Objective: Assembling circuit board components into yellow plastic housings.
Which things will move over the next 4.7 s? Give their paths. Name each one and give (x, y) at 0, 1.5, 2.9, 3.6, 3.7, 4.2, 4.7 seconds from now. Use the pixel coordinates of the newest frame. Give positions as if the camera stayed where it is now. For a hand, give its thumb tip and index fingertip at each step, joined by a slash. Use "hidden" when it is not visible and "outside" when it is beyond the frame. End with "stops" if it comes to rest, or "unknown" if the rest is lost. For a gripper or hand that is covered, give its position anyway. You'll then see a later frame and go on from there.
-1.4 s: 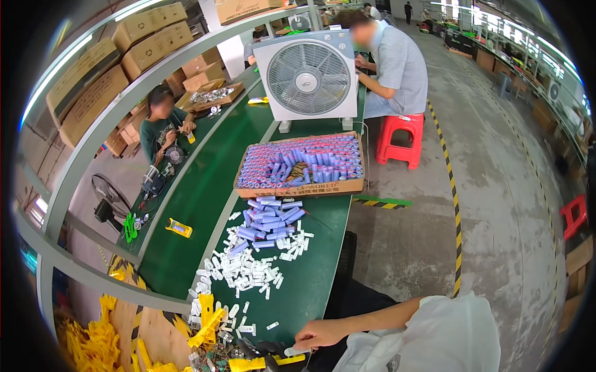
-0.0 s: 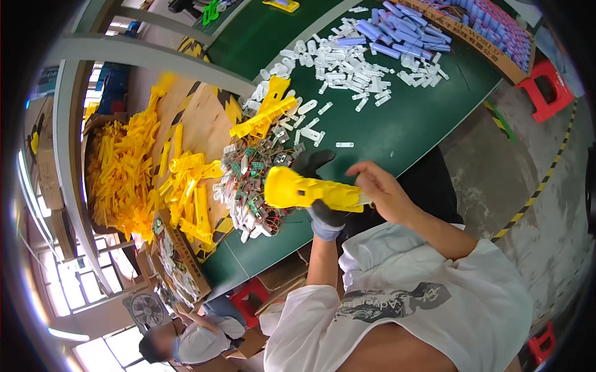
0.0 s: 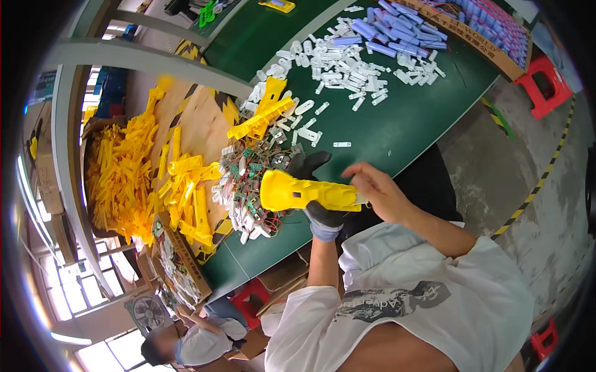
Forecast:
yellow plastic housing: (309, 193) (260, 174) (354, 167) stops
green circuit board with wires and white tab: (362, 198) (387, 197) (348, 152) (353, 153) (351, 154) stops
left hand: (342, 195)/(337, 182) (237, 182)/(256, 151) (339, 161)/(356, 159) (349, 161)/(361, 160) (347, 160)/(359, 159) stops
right hand: (353, 180)/(345, 179) (394, 208)/(375, 177) (346, 145)/(360, 153) (354, 144)/(367, 153) (357, 143)/(370, 154) (353, 146)/(362, 151) (354, 149)/(364, 153)

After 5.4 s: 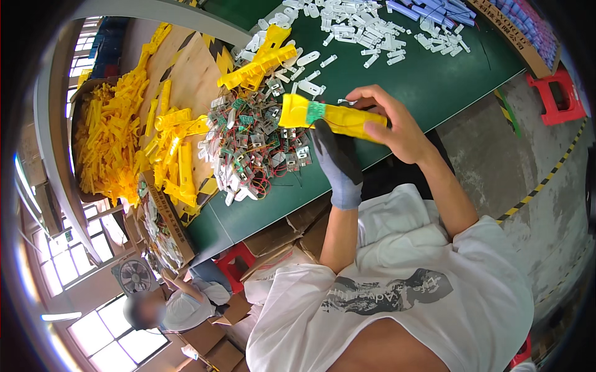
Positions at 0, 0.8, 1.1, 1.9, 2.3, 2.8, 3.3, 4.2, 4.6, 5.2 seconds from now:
yellow plastic housing: (333, 118) (361, 131) (370, 133) (371, 129) (370, 127) (371, 130) (374, 127) (368, 130) (362, 132) (338, 115)
green circuit board with wires and white tab: (316, 113) hidden hidden hidden hidden hidden hidden hidden (351, 139) (324, 109)
small white plastic clip: hidden hidden hidden (413, 58) (398, 109) hidden hidden hidden hidden hidden
purple cylindrical battery: hidden hidden hidden hidden hidden hidden (402, 4) (369, 124) (368, 127) (361, 121)
left hand: (315, 125)/(324, 105) (360, 147)/(354, 132) (357, 146)/(350, 136) (358, 145)/(354, 135) (353, 147)/(351, 134) (356, 150)/(353, 138) (360, 143)/(356, 133) (365, 143)/(353, 132) (360, 149)/(347, 122) (371, 169)/(332, 146)
right hand: (357, 126)/(352, 98) (384, 140)/(374, 113) (399, 141)/(387, 115) (408, 58)/(414, 57) (406, 110)/(411, 105) (413, 132)/(391, 114) (409, 7)/outside (391, 127)/(371, 120) (389, 137)/(369, 123) (363, 137)/(364, 106)

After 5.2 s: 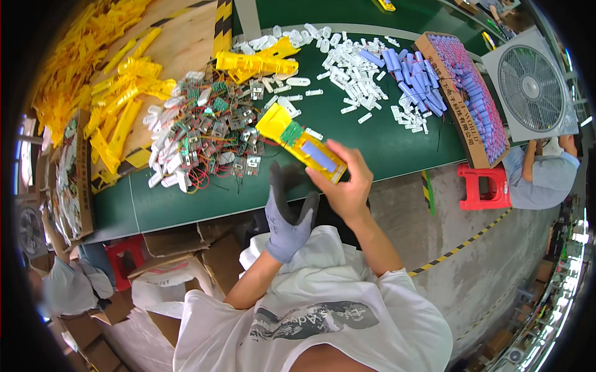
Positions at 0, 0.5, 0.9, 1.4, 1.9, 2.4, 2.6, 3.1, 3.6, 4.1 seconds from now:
yellow plastic housing: (301, 143) (294, 164) (298, 167) (306, 170) stops
green circuit board with wires and white tab: (292, 133) (288, 149) (294, 148) (304, 157) (302, 158) (295, 157) (296, 159) (305, 159) stops
purple cylindrical battery: (319, 156) hidden hidden hidden hidden (301, 191) hidden hidden hidden hidden
white plastic switch slider: hidden hidden (301, 81) (328, 169) (321, 171) (313, 158) stops
left hand: (309, 201)/(283, 168) (300, 157)/(287, 133) (296, 150)/(295, 136) (307, 159)/(301, 133) (307, 159)/(303, 138) (295, 158)/(294, 144) (296, 159)/(296, 152) (301, 159)/(301, 150) (301, 162)/(305, 150) (302, 163)/(307, 150)
right hand: (313, 170)/(329, 145) (327, 132)/(326, 117) (306, 84)/(310, 77) (327, 163)/(323, 162) (321, 168)/(321, 169) (307, 171)/(312, 153) (307, 172)/(312, 150) (310, 174)/(313, 151) stops

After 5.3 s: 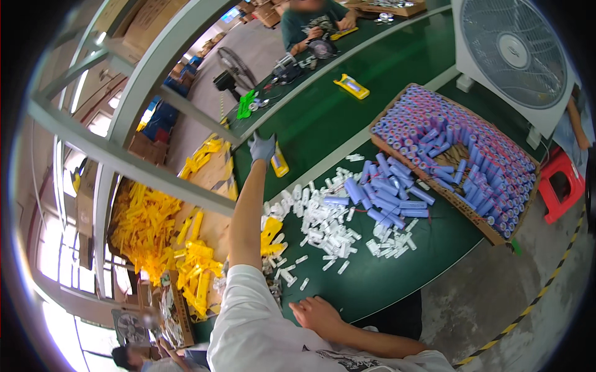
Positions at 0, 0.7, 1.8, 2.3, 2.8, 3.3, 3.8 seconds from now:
yellow plastic housing: (277, 160) (302, 137) stops
yellow plastic housing: hidden (191, 250) (311, 308) (317, 315) (301, 315) (279, 308) (268, 326)
left hand: (274, 136)/(254, 130) (206, 259)/(196, 243) (280, 315)/(265, 304) (346, 339)/(349, 328) (328, 330)/(330, 315) (300, 329)/(306, 314) (298, 333)/(290, 322)
right hand: (297, 315)/(292, 305) (313, 308)/(310, 301) (320, 308)/(316, 284) (295, 304)/(297, 300) (308, 298)/(310, 297) (289, 308)/(292, 306) (289, 306)/(284, 298)

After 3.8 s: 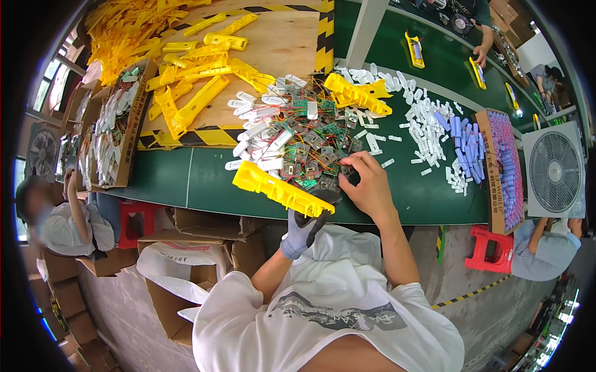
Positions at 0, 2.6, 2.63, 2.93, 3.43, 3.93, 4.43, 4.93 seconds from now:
yellow plastic housing: (282, 192) (312, 181) (318, 184) (320, 193) (329, 207) (342, 218) (340, 212) (338, 188)
green circuit board with wires and white tab: (346, 170) (389, 211) (389, 213) (392, 214) (394, 214) (391, 207) (395, 206) (402, 213)
left hand: (327, 216)/(323, 197) (345, 197)/(336, 166) (348, 201)/(344, 171) (356, 198)/(358, 174) (359, 204)/(368, 187) (349, 211)/(358, 188) (356, 205)/(358, 177) (361, 189)/(350, 164)
right hand: (343, 177)/(346, 164) (385, 213)/(385, 217) (385, 213)/(385, 216) (386, 218)/(388, 223) (390, 218)/(392, 221) (389, 211)/(391, 218) (389, 215)/(395, 196) (389, 222)/(400, 190)

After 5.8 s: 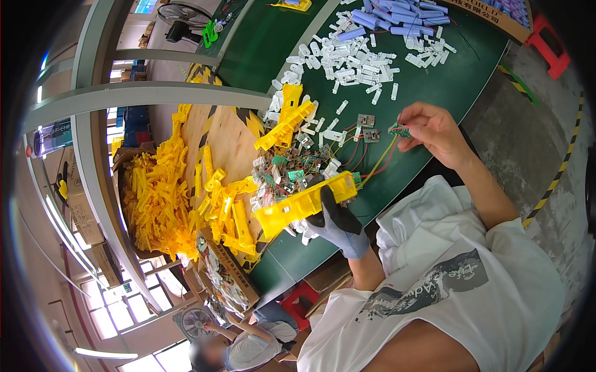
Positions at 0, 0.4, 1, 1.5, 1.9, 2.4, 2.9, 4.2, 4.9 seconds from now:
yellow plastic housing: (305, 204) (381, 174) (389, 168) (384, 168) (385, 167) (384, 168) (383, 167) (387, 167) (393, 164)
green circuit board with wires and white tab: (402, 131) (394, 143) (386, 156) (379, 155) (379, 154) (378, 155) (378, 155) (382, 155) (389, 152)
left hand: (325, 190)/(310, 186) (395, 188)/(372, 159) (372, 169)/(384, 148) (375, 164)/(379, 155) (373, 164)/(380, 155) (372, 165)/(379, 158) (373, 166)/(379, 158) (374, 165)/(381, 152) (387, 160)/(383, 147)
right hand: (410, 132)/(397, 123) (398, 132)/(395, 135) (388, 147)/(393, 147) (389, 146)/(397, 148) (388, 147)/(394, 150) (387, 148)/(397, 150) (388, 151)/(394, 151) (391, 149)/(399, 154) (394, 149)/(405, 155)

